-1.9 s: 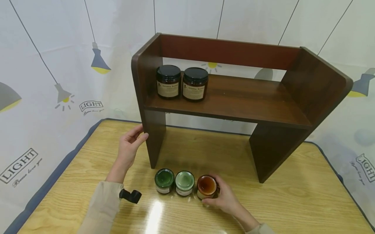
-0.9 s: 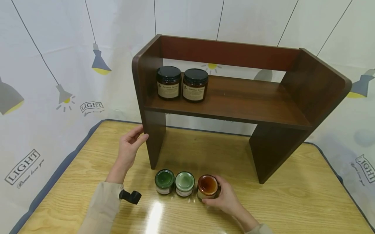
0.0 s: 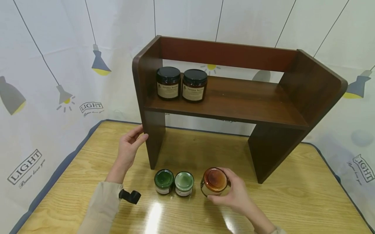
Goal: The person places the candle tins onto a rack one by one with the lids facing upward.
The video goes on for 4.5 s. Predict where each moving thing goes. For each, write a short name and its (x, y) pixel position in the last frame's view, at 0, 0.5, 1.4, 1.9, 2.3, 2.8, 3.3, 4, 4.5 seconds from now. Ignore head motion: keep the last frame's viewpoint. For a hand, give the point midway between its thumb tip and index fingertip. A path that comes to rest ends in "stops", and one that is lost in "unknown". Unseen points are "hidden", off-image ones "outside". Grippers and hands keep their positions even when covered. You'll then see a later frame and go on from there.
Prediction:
amber candle jar with black lid: (214, 181) (223, 172) (239, 149) (241, 142) (247, 133) (255, 123) (255, 109) (242, 100) (234, 90)
right hand: (209, 180) (217, 170) (234, 150) (238, 143) (247, 135) (254, 124) (257, 107) (237, 91) (229, 83)

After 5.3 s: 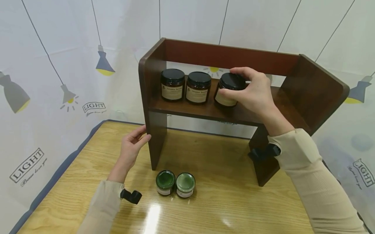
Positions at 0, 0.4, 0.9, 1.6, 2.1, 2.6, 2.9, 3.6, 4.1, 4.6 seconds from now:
right hand: (224, 83) (220, 84) (219, 84) (224, 84) (232, 93) (233, 107) (230, 116) (215, 143) (206, 156) (200, 169)

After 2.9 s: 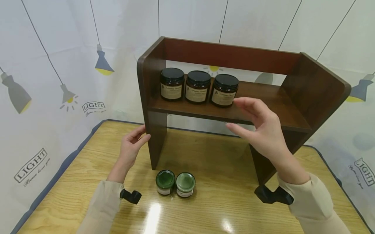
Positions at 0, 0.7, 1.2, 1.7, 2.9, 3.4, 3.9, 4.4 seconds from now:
right hand: (230, 115) (214, 142) (206, 156) (200, 168) (186, 182) (184, 182) (184, 182) (189, 178)

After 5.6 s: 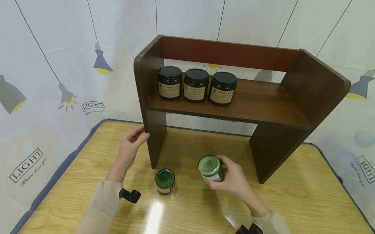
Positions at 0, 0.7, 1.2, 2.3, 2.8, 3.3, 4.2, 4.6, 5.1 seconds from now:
light green candle jar with black lid: (211, 169) (223, 165) (226, 163) (249, 143) (264, 117) (261, 100) (253, 93) stops
right hand: (209, 168) (220, 163) (225, 158) (245, 135) (260, 109) (259, 91) (250, 87) (249, 85) (258, 84)

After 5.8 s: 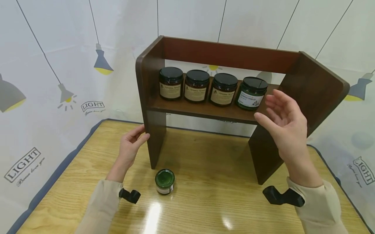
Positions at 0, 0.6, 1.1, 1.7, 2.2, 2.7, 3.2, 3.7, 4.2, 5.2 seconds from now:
right hand: (261, 104) (243, 128) (225, 147) (208, 159) (194, 168) (182, 175) (171, 180) stops

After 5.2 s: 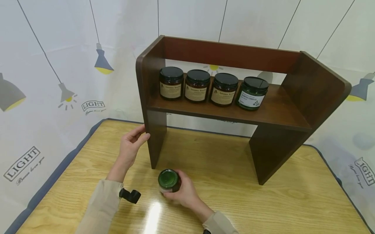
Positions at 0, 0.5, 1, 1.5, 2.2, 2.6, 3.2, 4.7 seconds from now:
dark green candle jar with black lid: (169, 181) (177, 176) (191, 170) (208, 164) (232, 157) (248, 151) (266, 147) (293, 125)
right hand: (169, 179) (177, 174) (189, 168) (204, 163) (226, 157) (242, 151) (263, 146) (289, 116)

